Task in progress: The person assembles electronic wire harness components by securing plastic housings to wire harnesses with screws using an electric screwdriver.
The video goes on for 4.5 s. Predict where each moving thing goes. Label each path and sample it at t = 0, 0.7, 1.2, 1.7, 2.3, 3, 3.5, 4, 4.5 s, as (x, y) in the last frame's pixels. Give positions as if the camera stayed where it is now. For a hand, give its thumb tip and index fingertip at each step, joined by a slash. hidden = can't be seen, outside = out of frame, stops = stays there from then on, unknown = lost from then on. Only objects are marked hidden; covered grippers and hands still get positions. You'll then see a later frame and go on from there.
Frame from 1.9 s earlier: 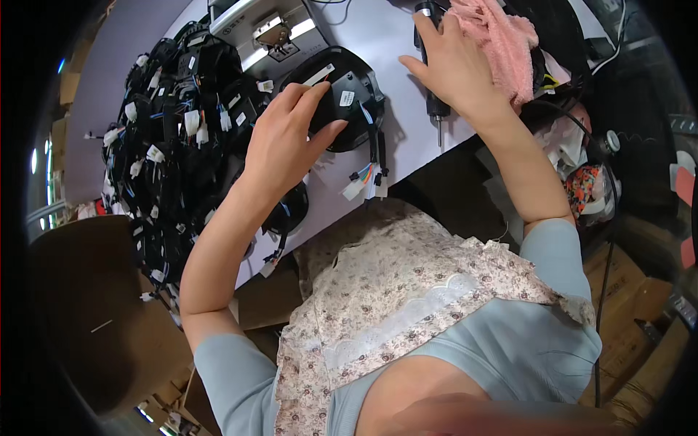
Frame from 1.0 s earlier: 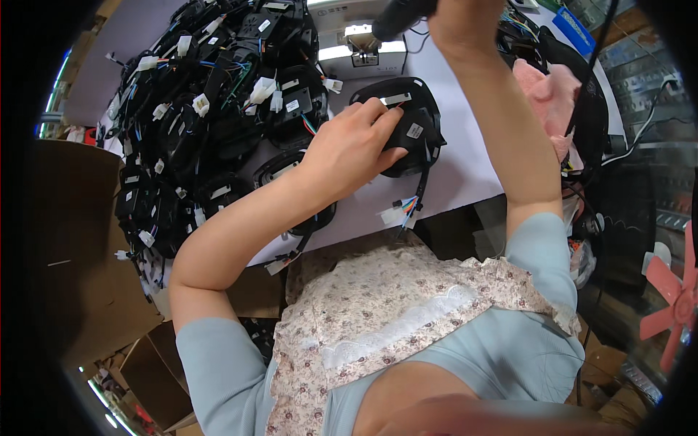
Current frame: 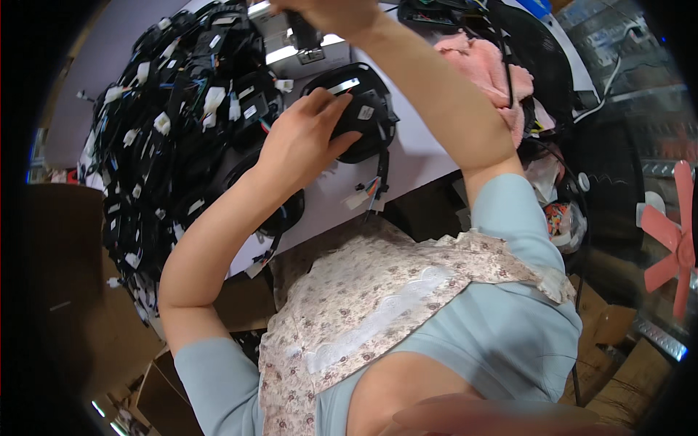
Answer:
black electric screwdriver: (299, 20) (415, 51) (408, 60) (400, 67) (384, 25) (303, 32) (314, 53) (311, 52) (298, 73)
left hand: (350, 136)/(349, 96) (350, 136)/(346, 100) (348, 136)/(345, 99) (348, 136)/(347, 99) (355, 137)/(353, 97) (344, 146)/(324, 99) (345, 137)/(327, 102) (338, 132)/(315, 98) (346, 134)/(325, 93)
right hand: outside outside outside (354, 13)/(352, 4) outside outside (276, 3)/outside outside (256, 27)/(255, 16)

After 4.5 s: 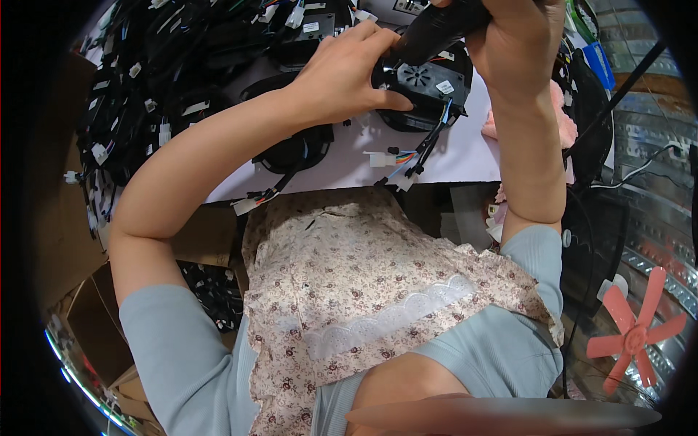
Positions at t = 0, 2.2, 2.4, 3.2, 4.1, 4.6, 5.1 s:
black electric screwdriver: (458, 17) (582, 74) (561, 86) (576, 108) outside (460, 6) (501, 71)
black plastic housing with wire harness: hidden (410, 84) (410, 84) (410, 84) (407, 84) (400, 85) (392, 85)
left hand: (401, 99)/(400, 48) (209, 294)/(213, 302) (223, 247)/(222, 252) (208, 261)/(209, 263) (406, 112)/(409, 77) (393, 114)/(387, 84) (385, 111)/(392, 74)
right hand: outside (627, 76)/(619, 73) (610, 81)/(607, 77) (619, 102)/(621, 96) outside outside (509, 13)/(509, 9)

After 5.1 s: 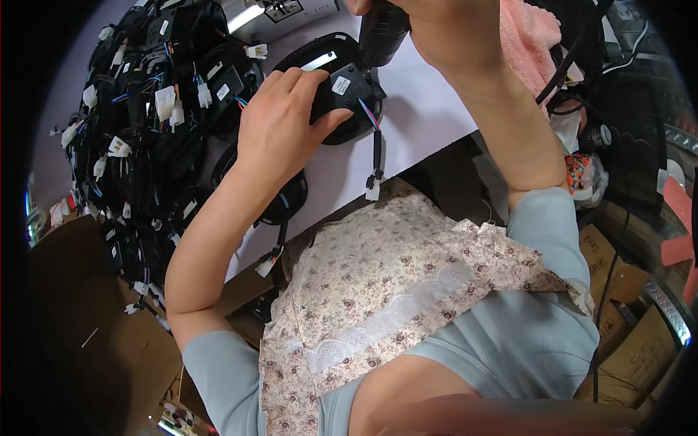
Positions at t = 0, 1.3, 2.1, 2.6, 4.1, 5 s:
black electric screwdriver: (385, 24) (401, 51) (363, 18) outside (267, 65) outside
black plastic housing with wire harness: (329, 87) (336, 95) (337, 96) (336, 86) (346, 89) (198, 351)
left hand: (340, 114)/(321, 78) (343, 129)/(342, 79) (347, 122)/(343, 77) (344, 129)/(315, 73) (326, 114)/(300, 85) (220, 352)/(210, 349)
right hand: outside outside (302, 46)/(304, 21) unknown

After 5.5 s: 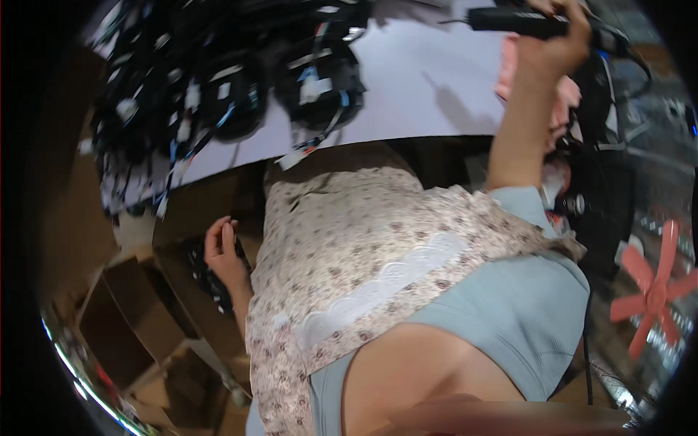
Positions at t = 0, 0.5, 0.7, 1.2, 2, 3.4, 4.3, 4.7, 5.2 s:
black electric screwdriver: (540, 25) (554, 45) (533, 30) (533, 23) (416, 92) hidden (442, 17) (433, 6) outside
black plastic housing with wire harness: (320, 85) (320, 85) (320, 85) (324, 83) (330, 90) (339, 89) stops
left hand: (227, 226)/(226, 218) (549, 251)/(577, 232) (540, 400)/(568, 386) (315, 123)/(299, 73) (333, 122)/(317, 88) (339, 117)/(326, 85) unknown
right hand: (572, 11)/(580, 10) (577, 25)/(583, 23) (553, 8)/(561, 2) (564, 6)/outside (390, 104)/(382, 98) outside outside outside outside

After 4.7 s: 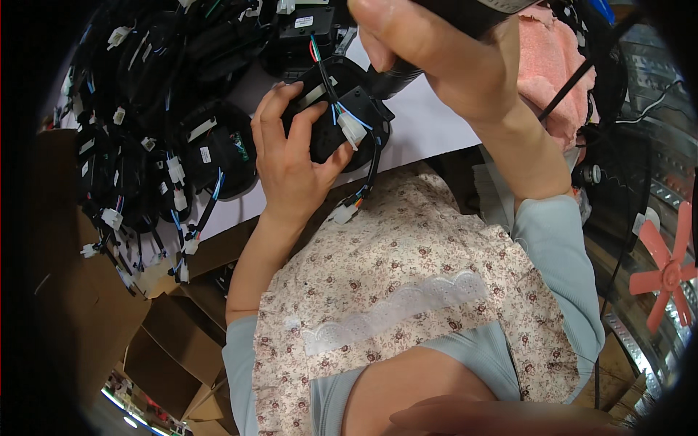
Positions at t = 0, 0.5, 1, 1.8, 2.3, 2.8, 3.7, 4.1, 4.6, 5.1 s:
black electric screwdriver: (436, 27) outside outside (329, 138) (328, 143) (284, 187) outside outside hidden outside
black plastic housing with wire harness: (339, 114) (336, 119) (348, 114) (349, 117) (354, 117) (350, 118) (257, 229) (263, 315) hidden hidden
left hand: (347, 139)/(320, 109) (346, 143)/(320, 110) (356, 147)/(330, 106) (353, 148)/(315, 115) (356, 148)/(320, 116) (355, 148)/(316, 120) (276, 249)/(242, 252) (245, 315)/(245, 328) (277, 252)/(279, 251) (321, 67)/(328, 30)
right hand: (358, 27)/(365, 10) outside unknown

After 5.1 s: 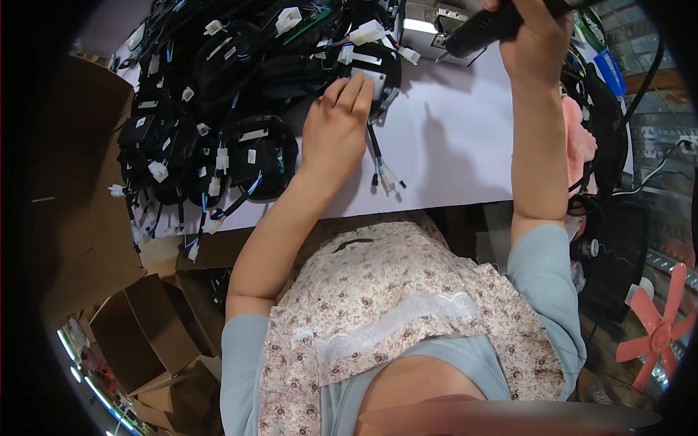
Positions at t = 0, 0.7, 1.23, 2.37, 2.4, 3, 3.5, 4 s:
black electric screwdriver: (504, 19) (493, 94) (475, 103) (475, 95) (472, 91) (514, 7) (508, 41) (393, 69)
black plastic housing with wire harness: (362, 83) (373, 118) (378, 124) (382, 122) (382, 120) (390, 129) (398, 124) (399, 126)
left hand: (360, 114)/(371, 84) (377, 146)/(382, 105) (387, 150)/(387, 112) (393, 148)/(392, 111) (393, 147)/(392, 111) (389, 163)/(382, 121) (384, 150)/(367, 112) (388, 151)/(370, 114)
right hand: outside (487, 50)/(492, 41) (467, 54)/(470, 47) (423, 87)/(434, 65) (422, 89)/(432, 66) outside outside (363, 59)/(360, 36)

